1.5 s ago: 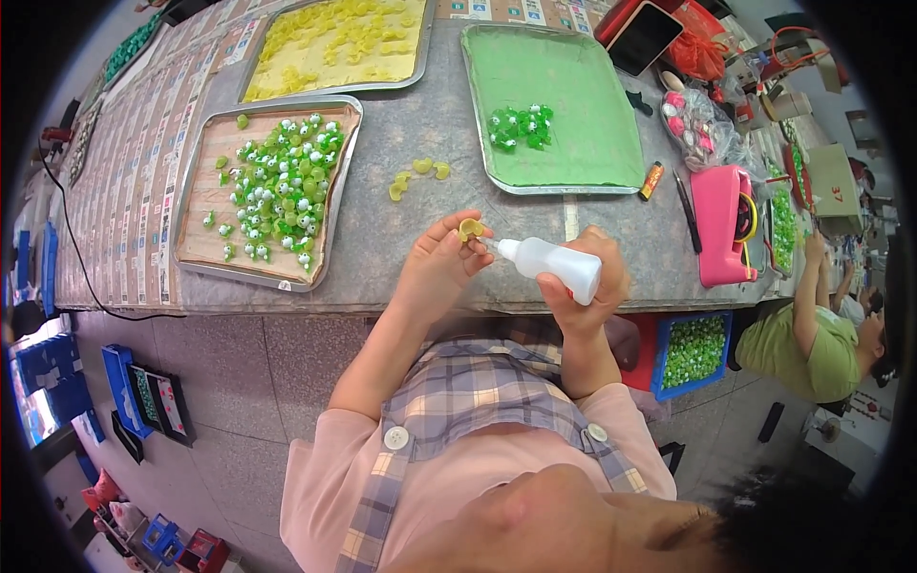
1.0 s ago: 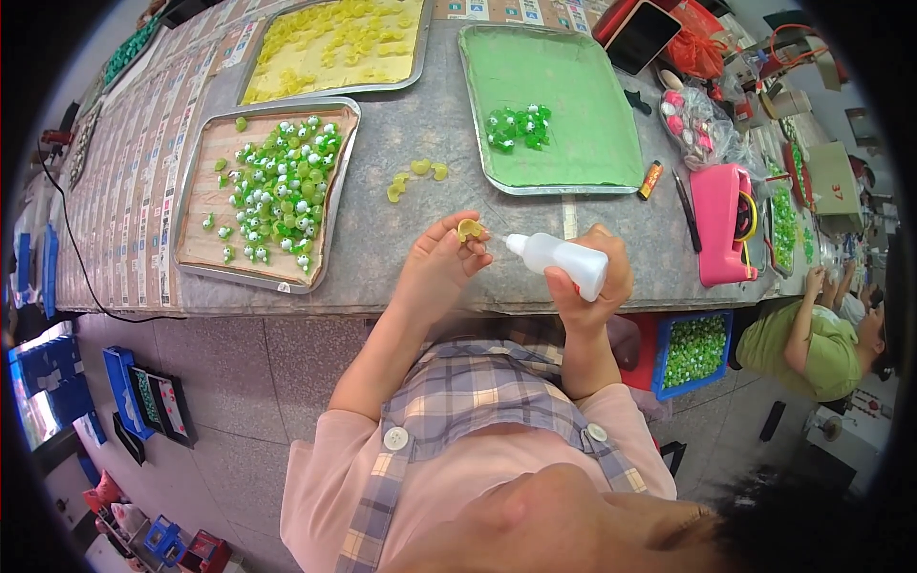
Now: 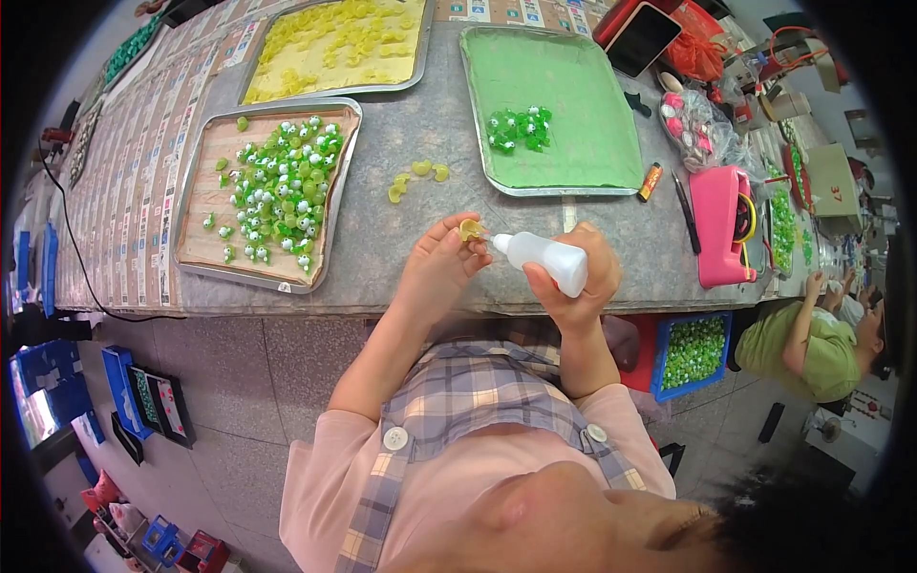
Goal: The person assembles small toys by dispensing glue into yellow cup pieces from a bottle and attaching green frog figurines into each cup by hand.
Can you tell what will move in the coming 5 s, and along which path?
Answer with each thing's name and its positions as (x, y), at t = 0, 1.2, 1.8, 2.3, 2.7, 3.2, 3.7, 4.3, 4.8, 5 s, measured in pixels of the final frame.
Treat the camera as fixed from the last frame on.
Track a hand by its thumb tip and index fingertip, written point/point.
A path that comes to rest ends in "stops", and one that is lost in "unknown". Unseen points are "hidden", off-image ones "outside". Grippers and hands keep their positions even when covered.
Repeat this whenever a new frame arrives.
white plastic glue bottle: (545, 259) (653, 223) stops
small yellow cup piece: (470, 229) (470, 222) (465, 228) (468, 229) (463, 225) (473, 236) (476, 242) (481, 247) (468, 246) (369, 207)
green frog figurine: hidden hidden (543, 151) (494, 238) (490, 238) (476, 236) (474, 241) (480, 246) (467, 245) (370, 207)
left hand: (454, 227)/(473, 213) (452, 218)/(475, 216) (447, 227)/(467, 213) (452, 226)/(469, 213) (448, 223)/(464, 208) (467, 240)/(475, 222) (470, 249)/(476, 224) (474, 250)/(477, 230) (461, 246)/(465, 232) (369, 213)/(366, 198)
right hand: (522, 260)/(558, 244) (654, 200)/(674, 194) (542, 161)/(544, 147) (506, 239)/(499, 219) (502, 250)/(499, 230) (493, 251)/(492, 237) (491, 255)/(492, 238) (490, 259)/(498, 237) (472, 262)/(482, 237) (451, 234)/(460, 208)

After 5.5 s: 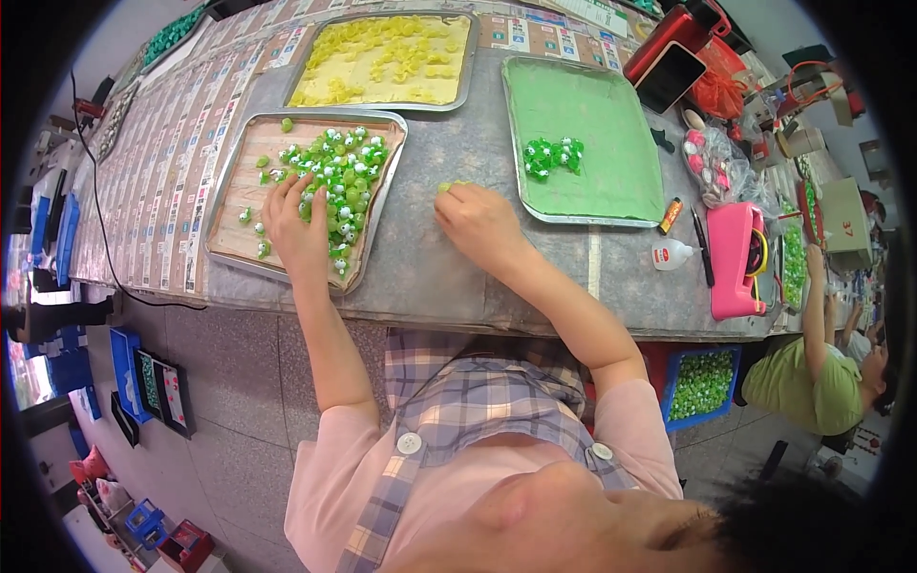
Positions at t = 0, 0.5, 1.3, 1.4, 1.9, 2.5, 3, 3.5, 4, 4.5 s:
white plastic glue bottle: (671, 255) (671, 255) (671, 255) (671, 255) (671, 255) (673, 255) (629, 281) (575, 292) stops
left hand: (321, 190)/(311, 180) (486, 256)/(504, 244) (506, 263)/(521, 254) (506, 263)/(523, 255) (498, 268)/(507, 247) (479, 257)/(505, 241) (477, 255)/(501, 245) (481, 253)/(502, 246) stops
right hand: (442, 215)/(452, 211) (517, 275)/(509, 264) (525, 282)/(528, 269) (522, 282)/(527, 269) (535, 280)/(539, 268) (657, 249)/(671, 245) (613, 300)/(639, 269) (548, 303)/(588, 276) (554, 300)/(592, 276) (556, 294)/(594, 277)

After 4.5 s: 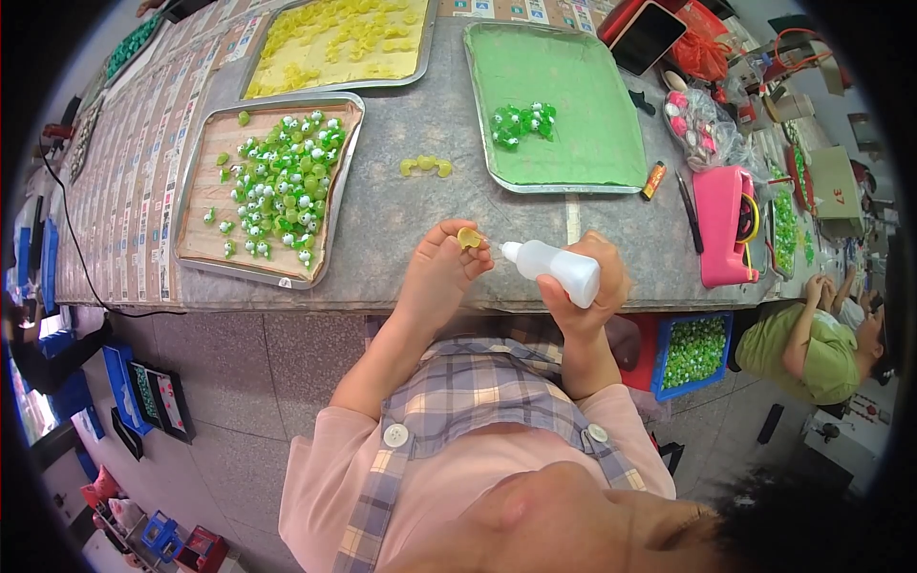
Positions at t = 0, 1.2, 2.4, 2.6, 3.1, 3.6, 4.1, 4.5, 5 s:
white plastic glue bottle: (555, 268) (604, 256) (662, 222) stops
small yellow cup piece: (468, 238) (464, 239) (445, 227) (442, 225) (462, 229) (475, 239) stops
green frog figurine: hidden hidden hidden (518, 140) (519, 196) (485, 239) (479, 238) stops
right hand: (529, 272)/(570, 251) (591, 260)/(620, 242) (584, 163)/(585, 154) (520, 147)/(525, 138) (522, 204)/(519, 187) (492, 248)/(494, 235) (494, 257)/(490, 243) (485, 261)/(496, 238) (485, 260)/(493, 236)

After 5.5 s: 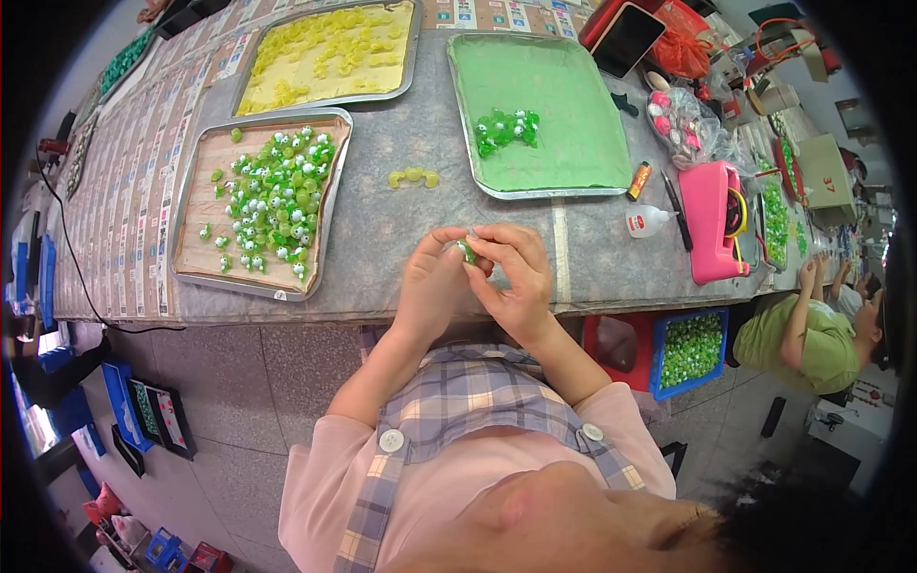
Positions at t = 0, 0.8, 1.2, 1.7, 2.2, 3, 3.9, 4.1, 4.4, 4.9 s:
white plastic glue bottle: (648, 221) (648, 221) (648, 221) (648, 221) (648, 221) (648, 221) (559, 264) (534, 288) (523, 292) (518, 291)
small yellow cup piece: (466, 251) (461, 248) (422, 230) hidden hidden hidden hidden hidden hidden hidden
green frog figurine: (466, 251) (460, 247) (422, 230) hidden hidden hidden hidden hidden hidden hidden
small yellow cup piece: (431, 179) (431, 179) (431, 179) (436, 190) (440, 202) (412, 230) (441, 244) stops
left hand: (461, 250)/(468, 234) (455, 248)/(461, 230) (413, 231)/(418, 217) (285, 193)/(276, 182) (406, 225)/(402, 203) (402, 236)/(414, 212) (422, 248)/(442, 227) (423, 250)/(443, 229) (435, 251)/(443, 229) (436, 250)/(442, 231)
right hand: (475, 261)/(478, 243) (471, 262)/(479, 239) (464, 250)/(469, 225) (432, 175)/(423, 160) (452, 201)/(444, 172) (660, 226)/(685, 226) (535, 284)/(567, 250) (507, 306)/(547, 269) (494, 304)/(535, 275) (491, 302)/(533, 274)

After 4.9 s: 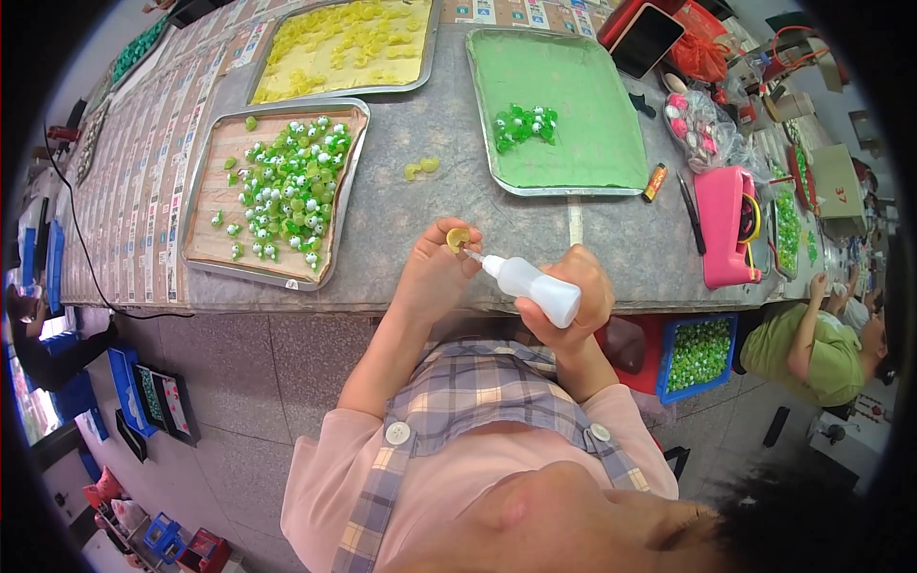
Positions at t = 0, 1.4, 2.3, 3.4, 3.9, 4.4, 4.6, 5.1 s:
white plastic glue bottle: (534, 288) (529, 279) (667, 220) stops
small yellow cup piece: (457, 238) (457, 238) (456, 229) (466, 222) (468, 231) (468, 231) (476, 234) (478, 238)
left hand: (452, 243)/(458, 225) (441, 234)/(464, 230) (437, 232)/(463, 220) (444, 223)/(467, 209) (452, 228)/(470, 220) (453, 231)/(473, 219) (473, 240)/(480, 223) (474, 250)/(482, 226)
right hand: (506, 298)/(550, 271) (503, 280)/(543, 261) (658, 214)/(672, 206) (502, 239)/(493, 228) (508, 243)/(503, 227) (513, 247)/(511, 229) (511, 250)/(510, 235) (495, 259)/(494, 246)

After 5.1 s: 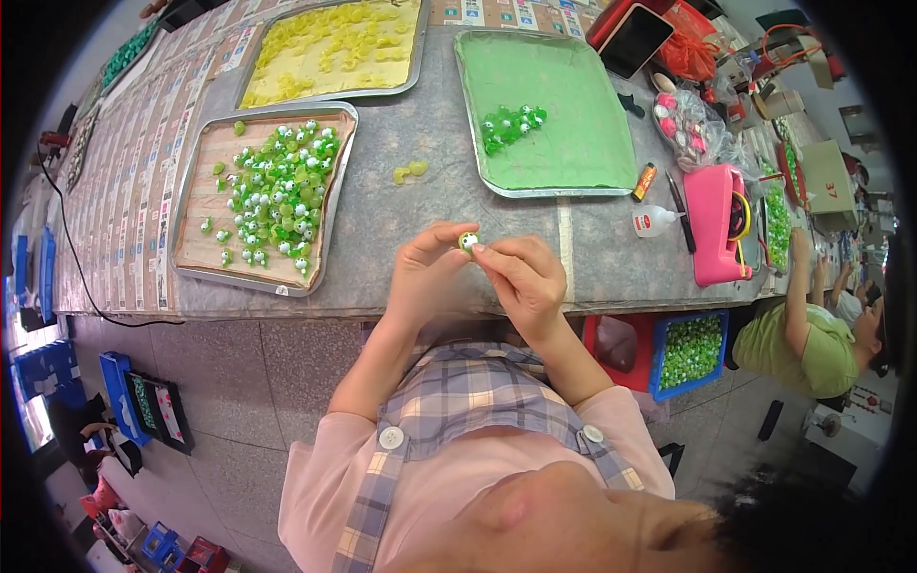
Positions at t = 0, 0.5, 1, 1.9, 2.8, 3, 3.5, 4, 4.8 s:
small yellow cup piece: (467, 241) (474, 246) (473, 242) hidden (464, 244) (371, 201) hidden hidden hidden
green frog figurine: (470, 242) (474, 249) (474, 246) hidden (465, 245) (372, 202) hidden hidden hidden
small yellow cup piece: (418, 168) (418, 168) (418, 168) (418, 168) (418, 168) (418, 168) (420, 170) (457, 233) (460, 238)
left hand: (463, 253)/(470, 228) (465, 256)/(475, 233) (466, 246)/(469, 230) (461, 244)/(465, 229) (456, 240)/(469, 228) (362, 204)/(364, 190) (280, 188)/(269, 173) (450, 241)/(458, 215) (443, 241)/(460, 211)
right hand: (484, 262)/(483, 249) (483, 259)/(490, 227) (479, 260)/(485, 236) (478, 260)/(484, 236) (464, 253)/(475, 235) (471, 227)/(474, 200) (424, 169)/(427, 158) (467, 246)/(469, 235) (635, 219)/(659, 211)

